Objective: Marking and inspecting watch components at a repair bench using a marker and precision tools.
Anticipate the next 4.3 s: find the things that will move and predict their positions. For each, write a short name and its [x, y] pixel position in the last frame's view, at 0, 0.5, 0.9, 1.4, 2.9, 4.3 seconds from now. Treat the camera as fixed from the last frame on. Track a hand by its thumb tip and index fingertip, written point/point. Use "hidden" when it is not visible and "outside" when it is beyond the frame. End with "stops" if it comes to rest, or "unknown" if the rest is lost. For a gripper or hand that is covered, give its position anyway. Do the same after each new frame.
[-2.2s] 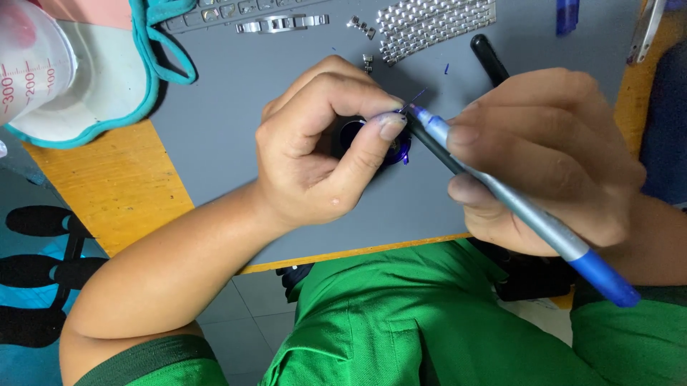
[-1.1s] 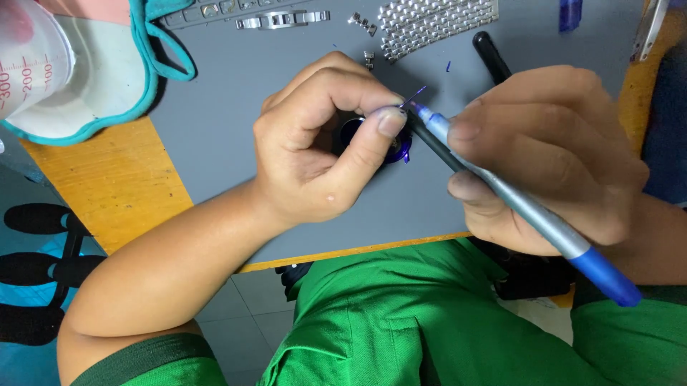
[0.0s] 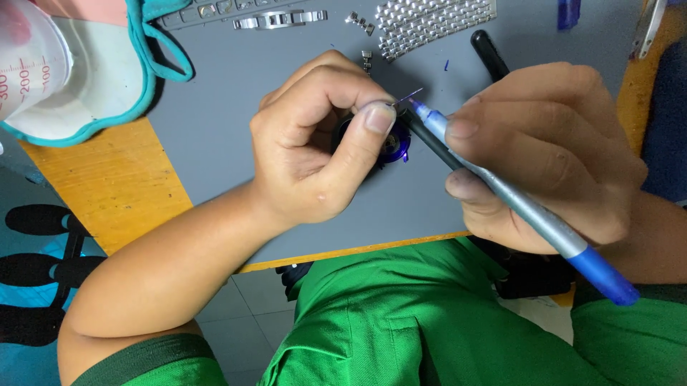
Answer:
right hand: [466, 170]/[459, 144] [464, 170]/[460, 129] [456, 170]/[457, 133] [456, 174]/[449, 144] [454, 173]/[453, 135] [473, 163]/[465, 134]

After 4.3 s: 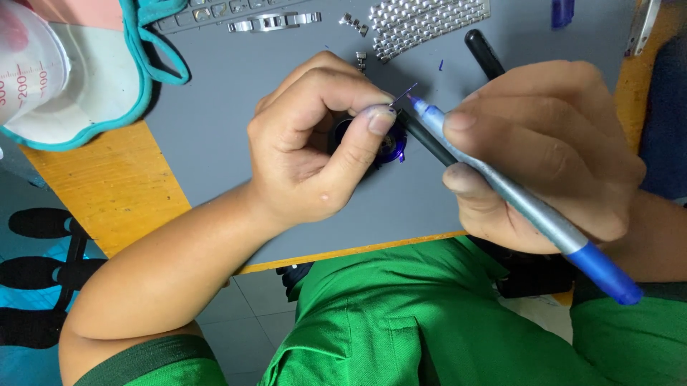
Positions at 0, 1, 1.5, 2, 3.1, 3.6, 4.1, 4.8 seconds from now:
blue and silver marker: [524, 199] [534, 199] [530, 194] [533, 193] [542, 224] [540, 222] [538, 215] [541, 205]
thin watch stem with crown: [404, 94] [406, 95] [404, 94] [406, 95] [407, 116] [409, 115] [404, 117] [402, 112]
left hand: [382, 109]/[384, 108] [387, 110]/[386, 108] [388, 110]/[382, 106] [389, 110]/[384, 107] [393, 133]/[385, 133] [394, 135]/[388, 132] [390, 130]/[385, 127] [388, 127]/[381, 119]
right hand: [464, 163]/[457, 134] [464, 163]/[465, 123] [458, 161]/[462, 121] [465, 159]/[467, 117] [462, 193]/[468, 138] [466, 193]/[469, 137] [477, 185]/[471, 141] [477, 173]/[472, 130]

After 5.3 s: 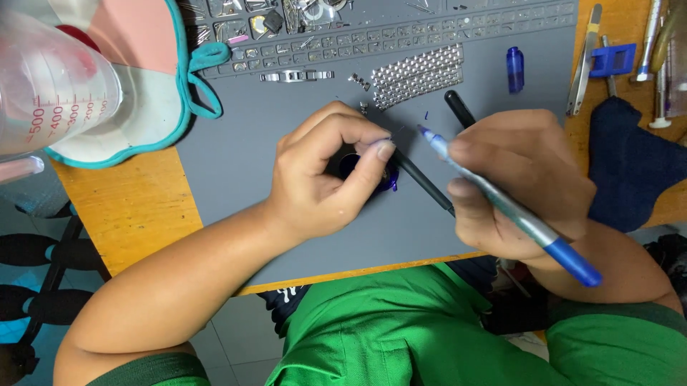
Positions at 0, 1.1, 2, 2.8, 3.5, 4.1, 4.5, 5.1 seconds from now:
blue and silver marker: [509, 205] [484, 199] [474, 196] [480, 201] [483, 202] [483, 203] [484, 201] [492, 197]
thin watch stem with crown: [395, 134] [389, 120] [393, 118] [395, 125] [400, 123] stops
left hand: [386, 144]/[381, 142] [373, 122]/[383, 137] [379, 127]/[381, 142] [379, 132]/[389, 147] [381, 134]/[389, 147] stops
right hand: [456, 182]/[453, 151] [436, 182]/[440, 151] [430, 174]/[430, 151] [440, 178]/[432, 164] [441, 180]/[432, 172] [436, 180]/[432, 162] [436, 182]/[434, 159] [441, 174]/[444, 147]

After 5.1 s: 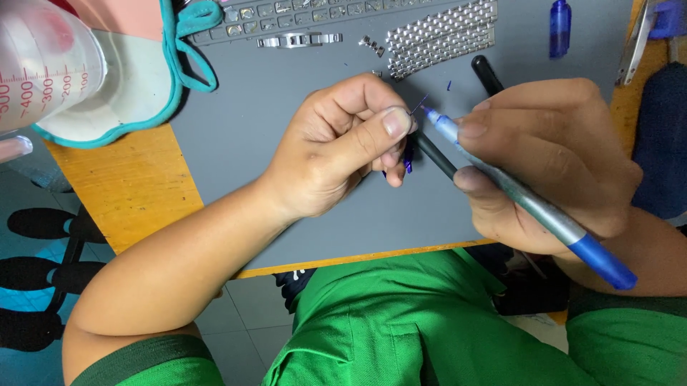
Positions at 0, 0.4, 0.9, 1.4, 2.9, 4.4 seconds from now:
blue and silver marker: [528, 197] [519, 205] [520, 206] [527, 209] [568, 224] [513, 210]
thin watch stem with crown: [419, 105] [420, 108] [421, 109] [420, 113] [420, 144] [405, 116]
left hand: [399, 122]/[401, 134] [399, 124]/[401, 136] [401, 125]/[403, 136] [405, 127]/[403, 137] [412, 151]/[405, 143] [386, 127]/[383, 120]
right hand: [465, 167]/[471, 134] [460, 175]/[463, 150] [461, 175]/[462, 145] [462, 175]/[467, 147] [488, 198]/[487, 165] [456, 179]/[459, 163]

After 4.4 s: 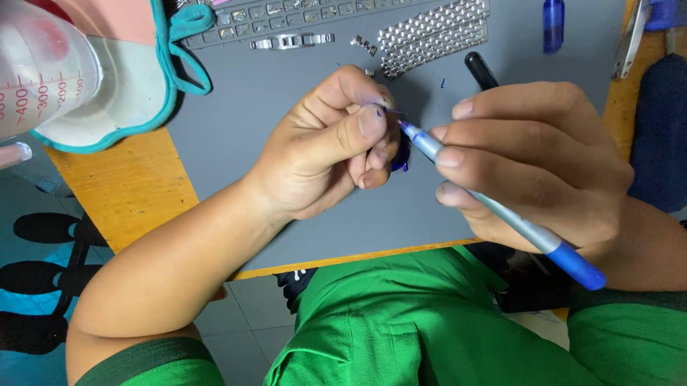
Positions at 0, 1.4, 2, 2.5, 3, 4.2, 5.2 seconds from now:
blue and silver marker: [500, 204] [555, 83] [529, 44] stops
thin watch stem with crown: [394, 112] [395, 104] [419, 215] [426, 231] [432, 213] [423, 96] [444, 101]
blue watch case: [399, 155] [399, 155] hidden hidden hidden [395, 163] [393, 100]
left hand: [375, 123]/[372, 116] [389, 116]/[373, 109] [394, 222]/[399, 209] [403, 238]/[403, 221] [412, 222]/[397, 209] [391, 176]/[375, 141] [385, 107]/[393, 69]
right hand: [446, 175]/[449, 158] [601, 112]/[544, 75] [402, 222]/[410, 176] [413, 229]/[416, 213] [417, 208]/[424, 203] [450, 94]/[429, 90] [461, 96]/[441, 89]

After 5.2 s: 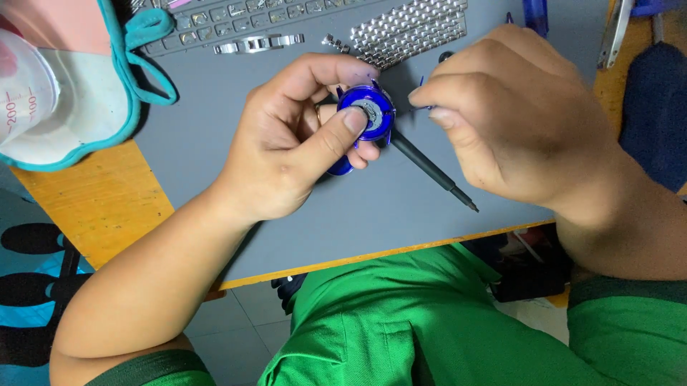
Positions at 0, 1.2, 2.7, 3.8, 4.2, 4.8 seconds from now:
thin watch stem with crown: [422, 108] [410, 114] [406, 105] [387, 116] [389, 120] [383, 105]
blue watch case: [366, 113] [375, 115] [376, 110] [358, 122] [368, 129] [360, 122]
left hand: [359, 119]/[366, 77] [370, 123]/[377, 83] [370, 126]/[375, 71] [352, 134]/[355, 72] [349, 135]/[366, 105] [353, 127]/[359, 74]
right hand: [439, 103]/[418, 95] [434, 109]/[415, 99] [437, 101]/[442, 94] [437, 160]/[400, 119] [433, 183]/[398, 125] [431, 171]/[394, 119]

